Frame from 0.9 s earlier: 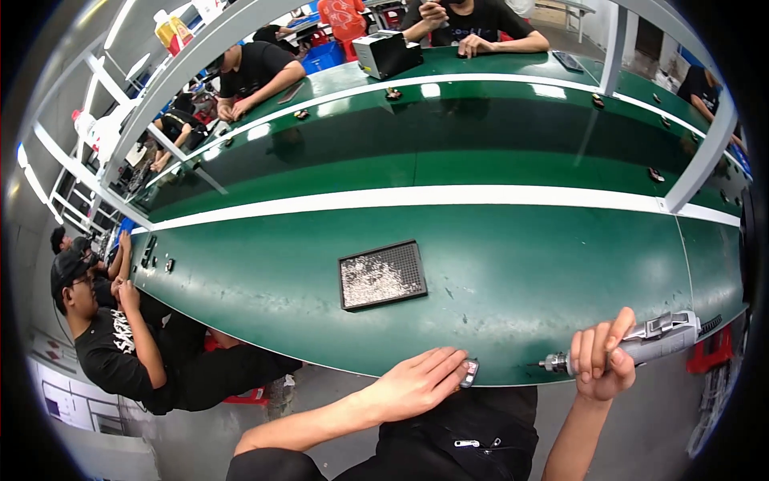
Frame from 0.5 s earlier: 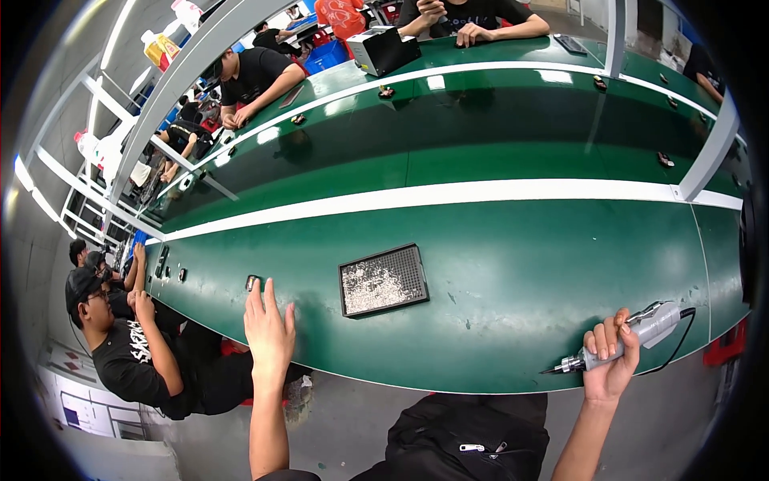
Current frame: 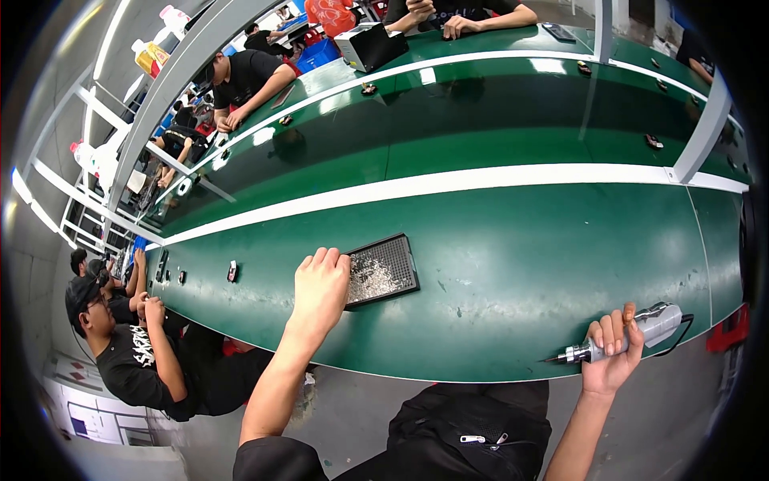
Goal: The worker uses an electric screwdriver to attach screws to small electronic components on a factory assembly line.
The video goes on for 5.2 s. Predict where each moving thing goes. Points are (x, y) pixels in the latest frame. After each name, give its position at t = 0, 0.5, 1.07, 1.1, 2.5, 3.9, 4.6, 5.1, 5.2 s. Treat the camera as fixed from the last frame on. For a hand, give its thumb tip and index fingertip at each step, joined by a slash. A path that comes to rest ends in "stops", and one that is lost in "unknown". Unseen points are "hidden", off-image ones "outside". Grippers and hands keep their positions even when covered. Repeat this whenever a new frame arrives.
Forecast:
gray electric screwdriver: (630, 335) (631, 335) (631, 335) (632, 335) (624, 360) (624, 362) (629, 357) (631, 337) (630, 339)
tiny silver screw: hidden hidden hidden hidden hidden (518, 375) (533, 369) (545, 362) (546, 364)
left hand: (340, 273)/(342, 268) (340, 257)/(333, 261) (408, 301)/(404, 297) (422, 309)/(416, 306) (528, 361)/(522, 377) (522, 355)/(511, 381) (489, 333)/(511, 346) (563, 183)/(567, 172) (574, 165)/(574, 146)
right hand: (633, 320)/(631, 318) (635, 320)/(632, 318) (633, 322)/(630, 320) (630, 321)/(628, 319) (642, 342)/(639, 340) (637, 351)/(634, 346) (644, 338)/(641, 333) (626, 333)/(623, 329) (624, 337)/(619, 333)

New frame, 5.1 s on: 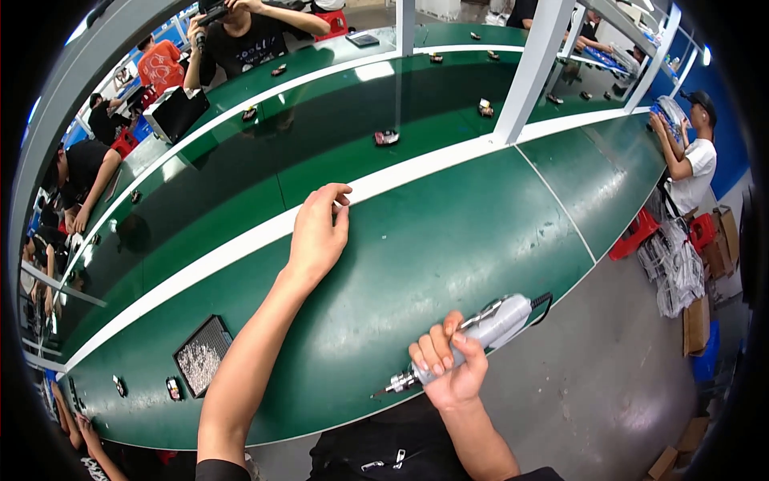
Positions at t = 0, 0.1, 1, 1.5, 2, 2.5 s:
gray electric screwdriver: (469, 337) (468, 339) (473, 342) (430, 384) (403, 413) (418, 405)
small black electronic component: (386, 138) (386, 138) (358, 235) (329, 374) (354, 395) (356, 399)
tiny silver screw: (373, 396) (374, 397) (359, 429) (351, 445) hidden hidden
left hand: (344, 208)/(346, 195) (359, 180)/(354, 161) (350, 253)/(362, 224) (327, 381)/(336, 364) (349, 407)/(357, 388) (349, 412)/(354, 391)
right hand: (459, 335)/(454, 333) (459, 340)/(452, 338) (465, 350)/(456, 347) (428, 384)/(422, 381) (370, 416)/(369, 410) (396, 417)/(392, 411)

